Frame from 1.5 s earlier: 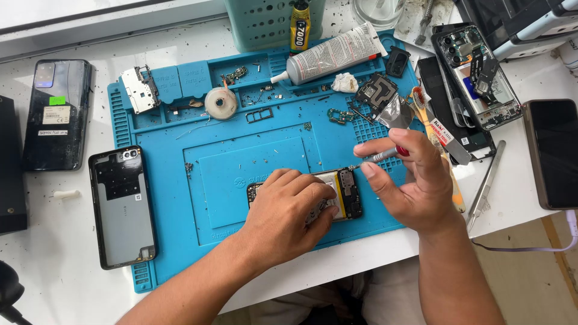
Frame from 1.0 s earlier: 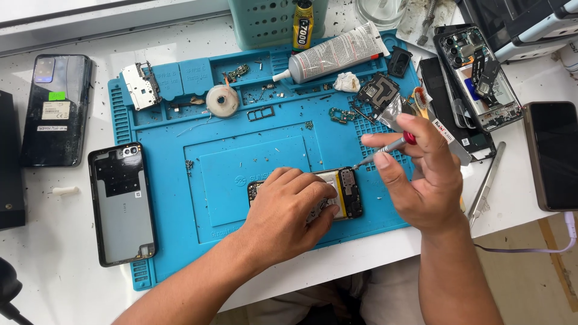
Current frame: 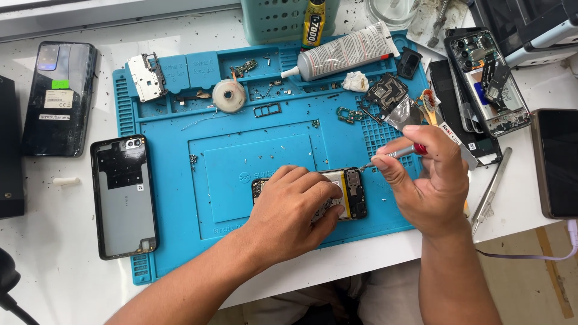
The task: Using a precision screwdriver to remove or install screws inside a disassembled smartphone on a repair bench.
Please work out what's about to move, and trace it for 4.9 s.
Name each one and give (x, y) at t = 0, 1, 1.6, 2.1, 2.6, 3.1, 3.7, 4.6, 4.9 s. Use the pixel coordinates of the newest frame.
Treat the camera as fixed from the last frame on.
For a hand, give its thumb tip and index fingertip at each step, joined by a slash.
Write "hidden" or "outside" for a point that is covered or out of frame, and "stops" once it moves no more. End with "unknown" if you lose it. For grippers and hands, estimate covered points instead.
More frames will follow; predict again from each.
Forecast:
right hand: (378, 158)/(409, 134) (386, 159)/(414, 126) (381, 159)/(417, 123) (388, 160)/(419, 120) (390, 162)/(418, 122) (380, 165)/(415, 130) (381, 163)/(414, 134) (394, 160)/(418, 127) (388, 158)/(414, 128)

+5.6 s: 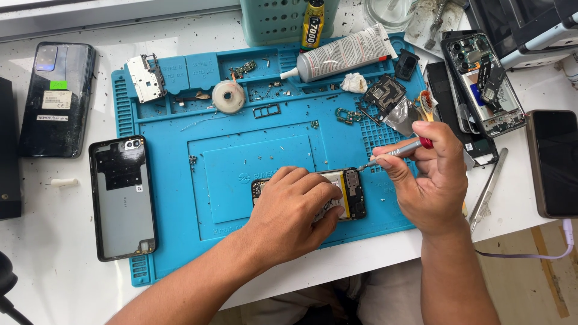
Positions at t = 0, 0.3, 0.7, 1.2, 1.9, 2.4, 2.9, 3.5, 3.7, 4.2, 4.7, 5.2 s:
silver precision screwdriver with red cap: (396, 153) (397, 153) (398, 152) (401, 151) (389, 163) (388, 163) (396, 161) (381, 166) (372, 164) (369, 167) (367, 167) (376, 162)
left hand: (340, 209)/(335, 199) (340, 208)/(335, 198) (341, 209)/(335, 200) (340, 208)/(335, 199) (336, 196)/(335, 193) (334, 194)/(333, 196) stops
right hand: (383, 158)/(415, 130) (382, 157)/(416, 129) (383, 155)/(422, 124) (384, 154)/(431, 116) (373, 168)/(415, 122) (373, 168)/(415, 122) (382, 165)/(425, 123) (365, 177)/(390, 128) (357, 174)/(377, 124) (356, 165)/(376, 121) (354, 162)/(374, 123) (368, 154)/(390, 117)

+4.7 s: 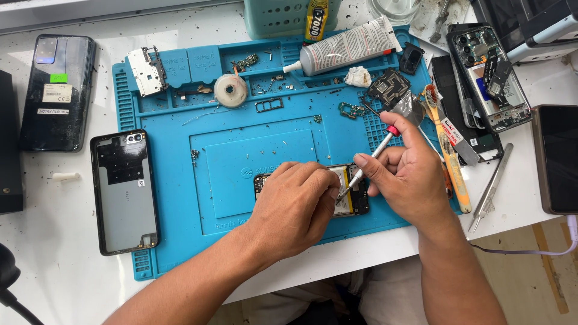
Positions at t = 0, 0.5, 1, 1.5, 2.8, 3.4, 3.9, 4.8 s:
silver precision screwdriver with red cap: (370, 162) (380, 157) (400, 156) (400, 158) (412, 194) (408, 198) (391, 211) (397, 212)
left hand: (332, 189)/(333, 190) (334, 189)/(334, 189) (332, 190)/(332, 188) (331, 189)/(332, 188) (336, 196)/(340, 179) (335, 197)/(339, 179) (338, 205)/(347, 184) (341, 212)/(358, 197)
right hand: (358, 157)/(378, 117) (372, 149)/(394, 111) (396, 155)/(435, 121) (393, 159)/(435, 123) (403, 194)/(445, 159) (399, 193)/(438, 168) (380, 225)/(404, 194) (383, 220)/(410, 197)

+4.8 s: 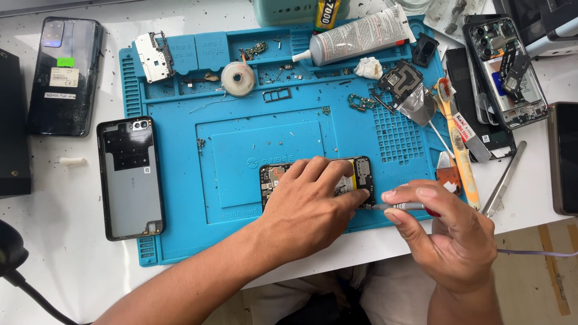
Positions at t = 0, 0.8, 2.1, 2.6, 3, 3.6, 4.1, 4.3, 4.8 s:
left hand: (348, 205)/(366, 191) (349, 205)/(366, 190) (357, 211)/(354, 164) stops

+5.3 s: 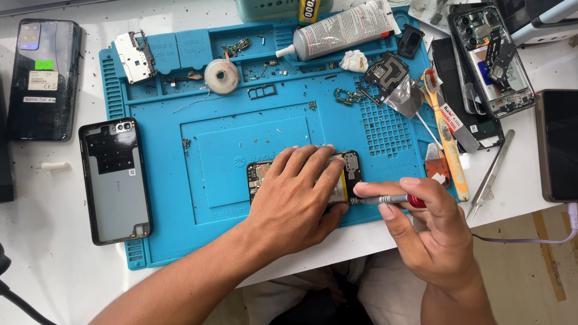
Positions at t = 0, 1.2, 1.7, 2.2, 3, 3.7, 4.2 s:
silver precision screwdriver with red cap: (390, 200) (390, 203) (416, 182) (413, 182) (422, 187) (420, 198) (422, 198)
left hand: (343, 206)/(341, 161) (345, 207)/(341, 161) (354, 207)/(348, 183) (356, 198)/(350, 193) (344, 188)/(347, 182) (341, 188)/(346, 183) (346, 190)/(349, 182)
right hand: (386, 212)/(402, 180) (377, 210)/(402, 191) (411, 185)/(461, 149) (407, 182)/(456, 158) (422, 186)/(475, 169) (417, 200)/(475, 199) (415, 201)/(477, 196)

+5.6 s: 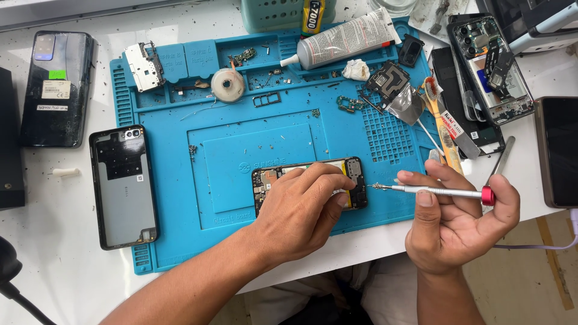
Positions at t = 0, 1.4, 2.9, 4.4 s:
silver precision screwdriver with red cap: (433, 191) (417, 191) (394, 171) (398, 174)
right hand: (430, 190)/(490, 179) (413, 193)/(468, 179) (392, 172)/(405, 142) (397, 179)/(415, 148)

